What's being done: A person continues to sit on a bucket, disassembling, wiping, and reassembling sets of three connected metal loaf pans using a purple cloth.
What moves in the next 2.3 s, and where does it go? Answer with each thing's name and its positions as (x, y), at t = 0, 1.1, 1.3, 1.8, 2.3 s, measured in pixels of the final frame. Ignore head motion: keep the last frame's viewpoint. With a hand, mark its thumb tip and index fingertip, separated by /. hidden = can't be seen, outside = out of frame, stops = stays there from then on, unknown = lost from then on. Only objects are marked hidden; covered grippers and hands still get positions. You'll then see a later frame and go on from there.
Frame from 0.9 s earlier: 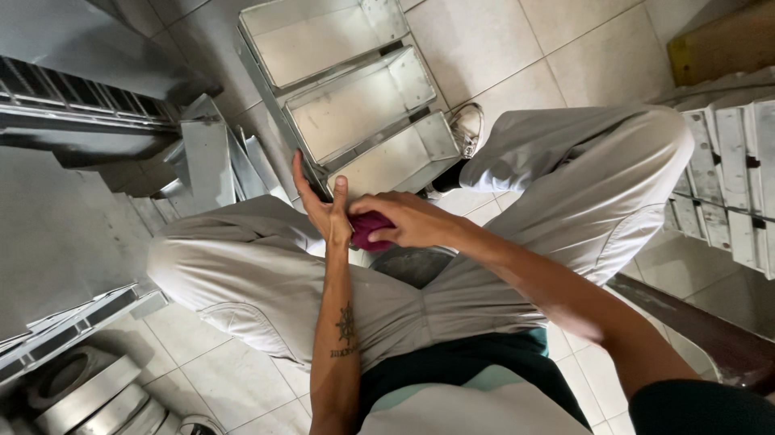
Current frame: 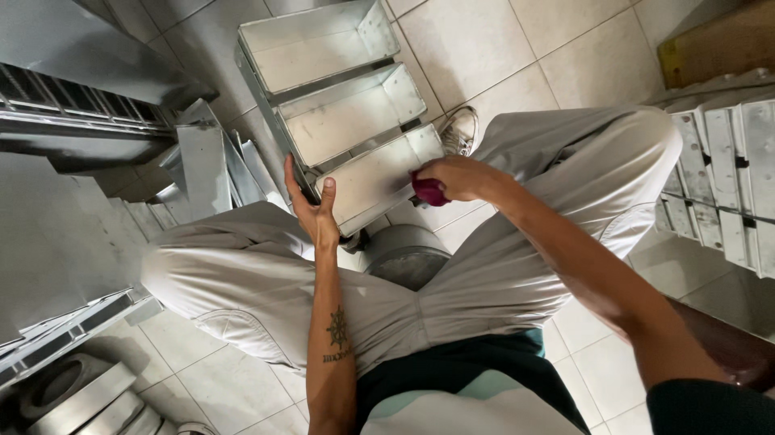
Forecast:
set of three connected metal loaf pans: (351, 115) (352, 118) (356, 114) (364, 111) (368, 112)
purple cloth: (427, 190) (376, 167) (382, 160) (387, 150) (387, 157)
left hand: (329, 177)/(285, 158) (337, 171)/(297, 155) (339, 174)/(305, 156) (337, 176)/(315, 147) (359, 149)/(361, 149)
right hand: (434, 201)/(413, 193) (380, 171)/(374, 161) (387, 168)/(382, 156) (389, 156)/(386, 149) (379, 161)/(381, 156)

